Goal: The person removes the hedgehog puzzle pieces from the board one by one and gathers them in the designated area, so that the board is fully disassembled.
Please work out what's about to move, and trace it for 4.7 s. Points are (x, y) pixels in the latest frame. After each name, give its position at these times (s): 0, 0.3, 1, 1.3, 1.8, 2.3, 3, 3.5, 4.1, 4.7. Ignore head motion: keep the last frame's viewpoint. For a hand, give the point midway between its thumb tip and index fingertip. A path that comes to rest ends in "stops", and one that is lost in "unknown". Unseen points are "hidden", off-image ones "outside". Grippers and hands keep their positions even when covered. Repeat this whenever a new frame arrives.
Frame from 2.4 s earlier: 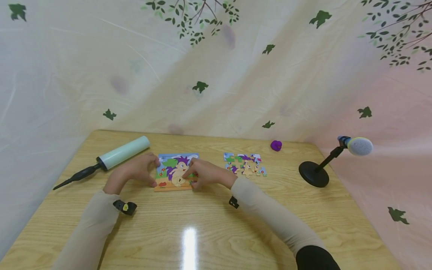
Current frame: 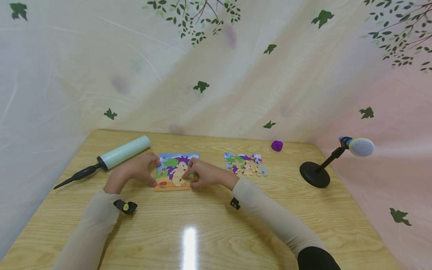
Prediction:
corner puzzle piece with grass and purple rocks: (192, 181) (192, 182) (193, 181) (193, 180) (210, 180) (233, 183) (255, 186) (263, 187) stops
right hand: (187, 183) (188, 182) (191, 181) (191, 180) (209, 179) (232, 182) (254, 186) (261, 187) stops

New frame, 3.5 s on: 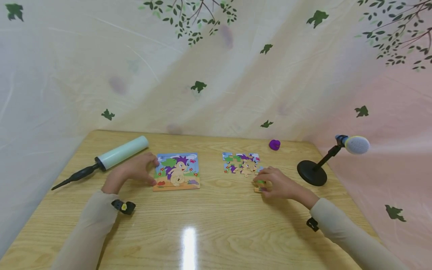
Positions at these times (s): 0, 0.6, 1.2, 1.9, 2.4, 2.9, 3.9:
right hand: (259, 186) (261, 188) (261, 188) (246, 184) (208, 182) (180, 182) (171, 186)

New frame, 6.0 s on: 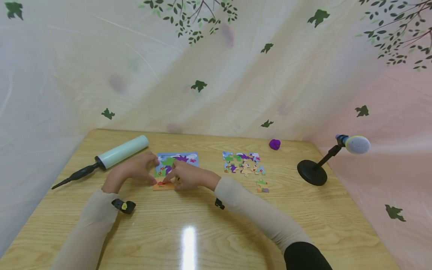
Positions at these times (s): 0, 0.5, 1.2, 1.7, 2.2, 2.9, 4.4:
edge puzzle piece with hedgehog belly: (173, 181) (174, 181) (175, 181) (176, 180) (177, 181) (181, 179) (238, 180)
right hand: (170, 186) (171, 186) (174, 184) (176, 183) (177, 183) (181, 181) (238, 181)

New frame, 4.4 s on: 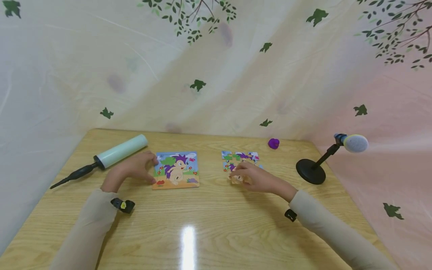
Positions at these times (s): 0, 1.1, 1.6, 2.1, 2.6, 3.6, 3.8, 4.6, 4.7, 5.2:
edge puzzle piece with hedgehog belly: (237, 179) (246, 185) (246, 185) (246, 185) (246, 185) (247, 186) (247, 186) hidden hidden hidden
right hand: (237, 180) (245, 186) (247, 186) (247, 186) (247, 186) (247, 186) (247, 186) (225, 182) (218, 181) (184, 178)

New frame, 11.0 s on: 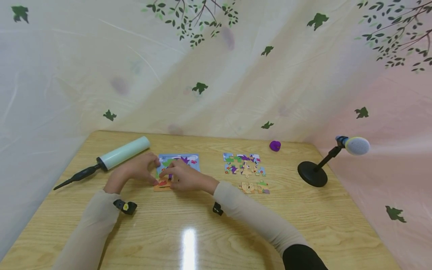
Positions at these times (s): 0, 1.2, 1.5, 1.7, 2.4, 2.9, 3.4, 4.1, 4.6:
corner puzzle piece with red rocks: (164, 181) (207, 178) (218, 179) (225, 181) (231, 184) stops
right hand: (166, 182) (207, 179) (219, 180) (226, 181) (231, 186) stops

